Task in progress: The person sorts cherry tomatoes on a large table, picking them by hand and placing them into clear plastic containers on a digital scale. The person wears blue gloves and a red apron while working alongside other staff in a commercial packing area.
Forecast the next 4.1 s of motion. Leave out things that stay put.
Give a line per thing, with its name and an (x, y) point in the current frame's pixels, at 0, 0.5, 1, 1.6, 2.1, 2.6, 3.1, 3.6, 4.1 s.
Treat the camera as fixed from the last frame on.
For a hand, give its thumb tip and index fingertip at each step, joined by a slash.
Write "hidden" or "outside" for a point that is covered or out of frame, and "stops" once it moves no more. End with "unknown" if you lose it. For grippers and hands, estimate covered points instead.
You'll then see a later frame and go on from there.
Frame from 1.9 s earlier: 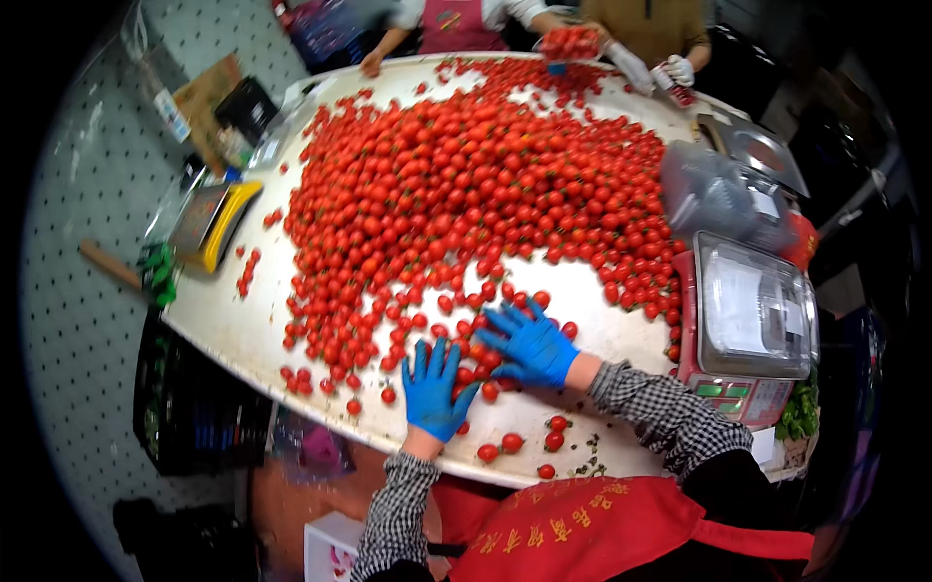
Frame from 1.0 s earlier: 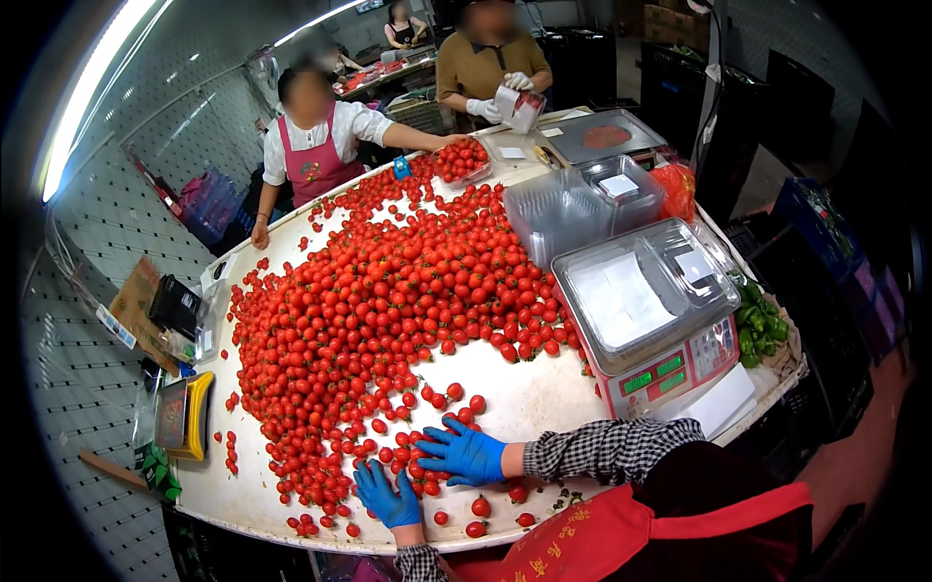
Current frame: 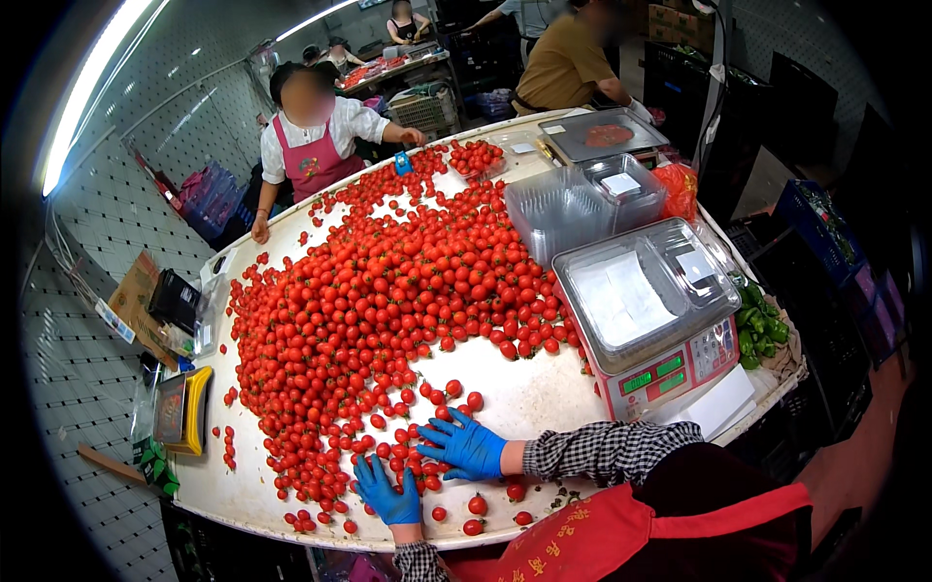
bunch of red cherry tomatoes: (411, 460) (418, 456) (426, 451) (435, 445) stops
right hand: (446, 475)/(422, 448) (453, 448)/(436, 417) (468, 434)/(457, 401) stops

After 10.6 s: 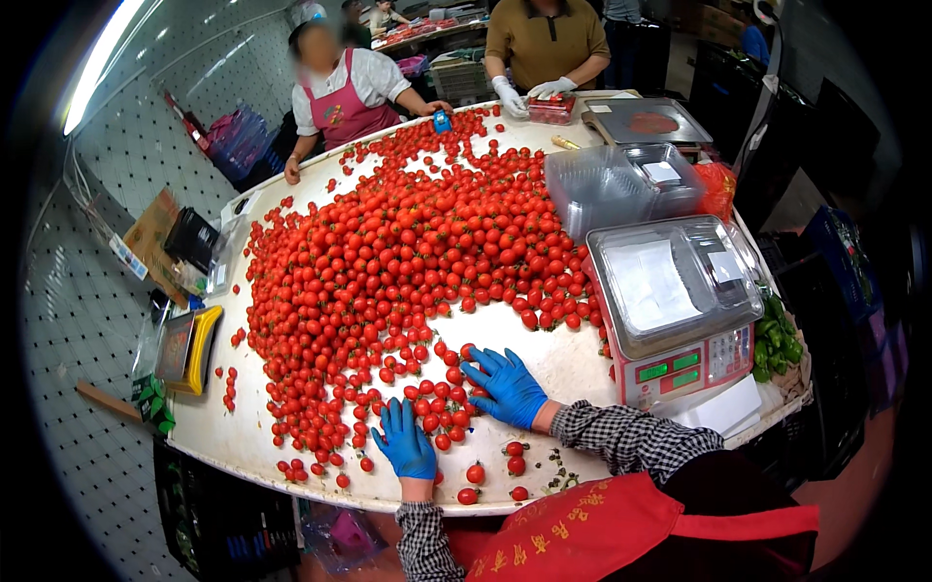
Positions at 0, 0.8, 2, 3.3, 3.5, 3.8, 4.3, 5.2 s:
bunch of red cherry tomatoes: (441, 409) (446, 405) (463, 403) (436, 413) (436, 413) (436, 413) (437, 409) (438, 402)
left hand: (419, 428)/(407, 402) (434, 422)/(411, 400) (463, 374)/(445, 362) outside outside (395, 547)/(375, 546) (473, 444)/(445, 415) (462, 452)/(433, 432)
right hand: (476, 401)/(467, 365) (477, 403)/(464, 366) (504, 416)/(491, 382) (521, 390)/(499, 370) (520, 399)/(499, 378) (517, 407)/(499, 375) (512, 412)/(494, 379) (498, 420)/(484, 387)

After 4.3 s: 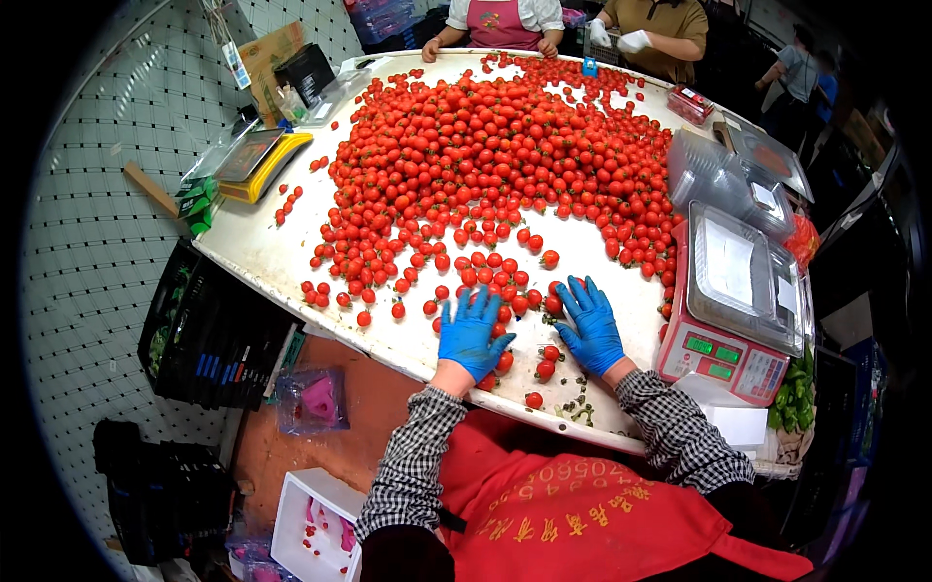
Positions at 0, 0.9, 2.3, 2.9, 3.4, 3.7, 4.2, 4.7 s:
left hand: (510, 338)/(498, 297) (497, 340)/(480, 307) (519, 318)/(506, 290) (476, 318)/(454, 295) (440, 305)/(419, 294) (447, 300)/(420, 293) (431, 294)/(408, 284) (420, 299)/(400, 287)
right hand: (558, 326)/(559, 285) (542, 328)/(545, 290) (548, 310)/(555, 291) (549, 304)/(554, 292) (540, 306)/(543, 282) (544, 310)/(547, 284) stops

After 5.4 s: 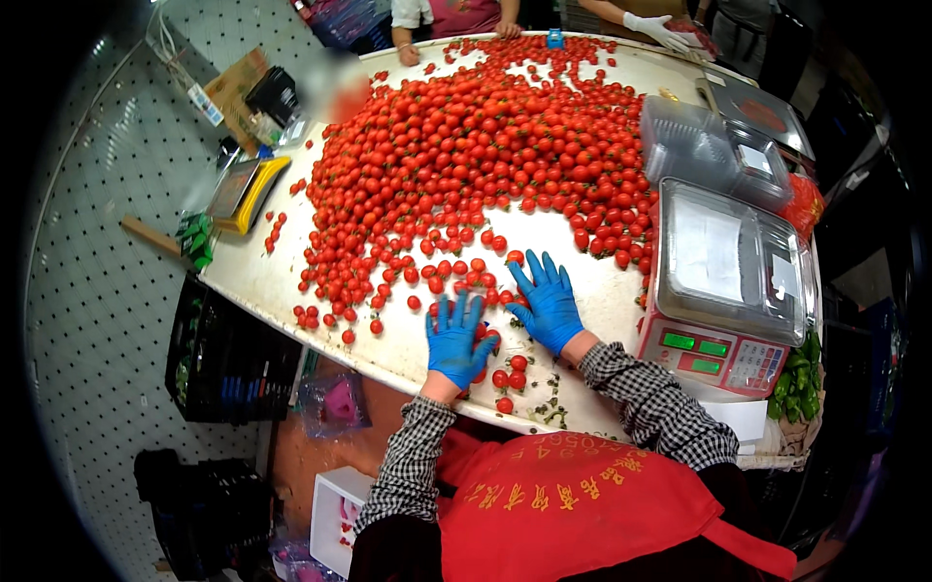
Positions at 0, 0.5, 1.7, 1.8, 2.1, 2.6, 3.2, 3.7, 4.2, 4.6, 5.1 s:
bunch of red cherry tomatoes: (466, 285) (484, 318) (486, 307) (485, 305) (473, 290) (463, 268) (457, 239) (454, 257) stops
red cherry tomato: hidden hidden hidden hidden hidden (550, 281) (490, 275) stops
left hand: (491, 339)/(479, 300) (427, 337)/(414, 319) (524, 360)/(518, 319) (543, 401)/(554, 355) (450, 285)/(428, 252) (475, 280)/(458, 242) (480, 250)/(466, 217) (470, 354)/(471, 317) (432, 311)/(396, 280) (421, 307)/(397, 280) (409, 304)/(389, 281)
right hand: (509, 307)/(512, 265) (530, 288)/(531, 248) (551, 303)/(553, 278) (557, 309)/(559, 283) (551, 315)/(554, 290) (555, 316)/(557, 288) (559, 314)/(563, 287) (557, 317)/(560, 291) (563, 315)/(563, 290) stops

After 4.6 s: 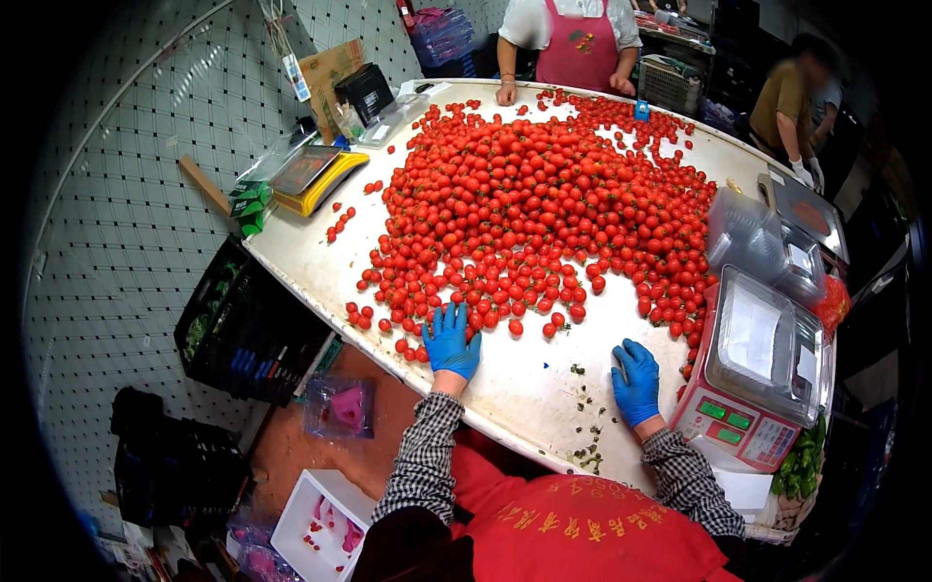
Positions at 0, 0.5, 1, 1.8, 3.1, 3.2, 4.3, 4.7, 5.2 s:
left hand: (478, 335)/(461, 304) (468, 330)/(454, 303) (478, 231)/(471, 216) (490, 296)/(482, 268) (521, 380)/(504, 350) (523, 378)/(504, 347) stops
right hand: (614, 373)/(618, 351) (615, 375)/(618, 352) (613, 378)/(616, 354) (604, 369)/(608, 350) (627, 350)/(626, 330) (627, 346)/(627, 327) (616, 362)/(618, 349) stops

